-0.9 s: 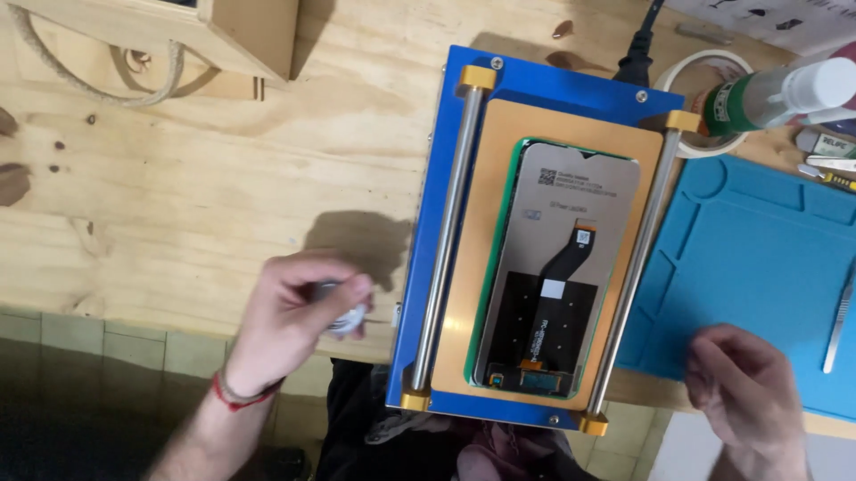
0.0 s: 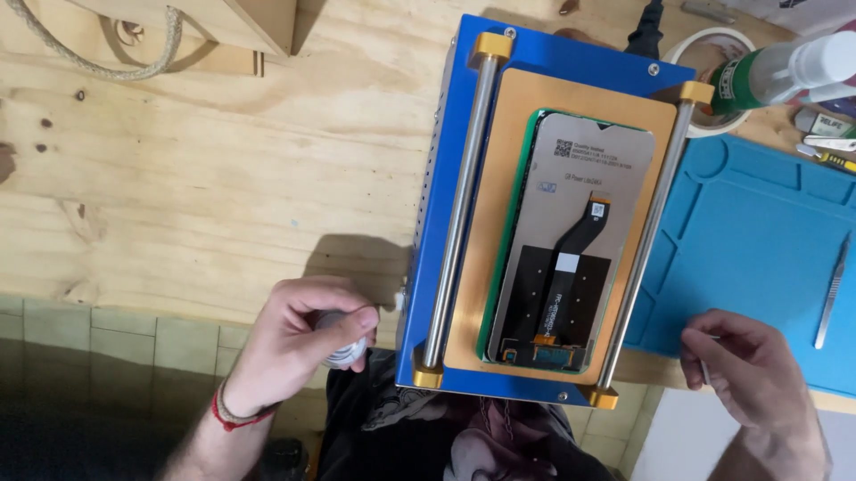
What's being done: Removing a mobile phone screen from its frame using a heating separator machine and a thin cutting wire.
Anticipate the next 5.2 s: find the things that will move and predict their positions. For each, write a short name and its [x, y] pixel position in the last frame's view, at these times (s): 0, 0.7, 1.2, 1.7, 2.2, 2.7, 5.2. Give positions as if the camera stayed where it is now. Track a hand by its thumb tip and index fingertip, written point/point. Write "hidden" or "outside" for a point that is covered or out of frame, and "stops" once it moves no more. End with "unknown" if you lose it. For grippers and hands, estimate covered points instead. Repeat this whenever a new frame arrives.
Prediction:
phone display panel with flex cable: [571, 243] [571, 243] [571, 243] [564, 239] [572, 240] [623, 251] [766, 270]
small cutting wire spool: [341, 339] [248, 362] [281, 355] [272, 364] [272, 374] [302, 382] hidden
small thin metal rod: [705, 371] hidden hidden hidden hidden hidden [838, 337]
left hand: [365, 322]/[374, 334] [239, 335]/[255, 341] [282, 335]/[298, 340] [272, 348]/[286, 349] [287, 358]/[301, 365] [333, 374]/[338, 385] outside
right hand: [687, 336]/[682, 342] [813, 384]/[789, 391] [795, 334]/[788, 337] [579, 375]/[573, 324] [595, 365]/[589, 333] [692, 348]/[703, 348] [848, 316]/outside

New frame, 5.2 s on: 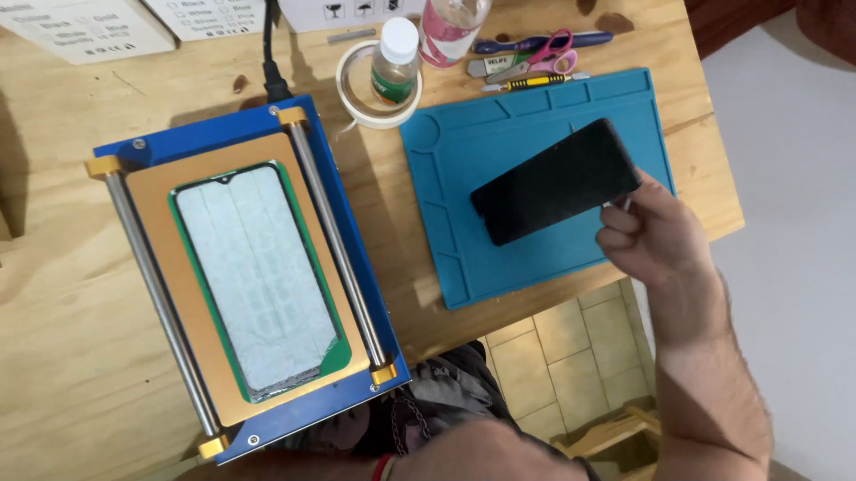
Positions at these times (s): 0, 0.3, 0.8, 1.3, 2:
phone display panel with flex cable: [555, 182] [571, 183] [583, 198] [559, 198] [559, 198]
small cutting wire spool: hidden [554, 425] [541, 407] [536, 422] hidden
small thin metal rod: [626, 204] [651, 208] hidden hidden hidden
left hand: outside [615, 426]/[602, 432] [588, 398]/[583, 406] [587, 410]/[589, 419] [205, 429]/[213, 410]
right hand: [622, 185]/[636, 192] [649, 177]/[648, 186] [664, 204]/[655, 204] [635, 177]/[641, 190] [669, 236]/[651, 241]

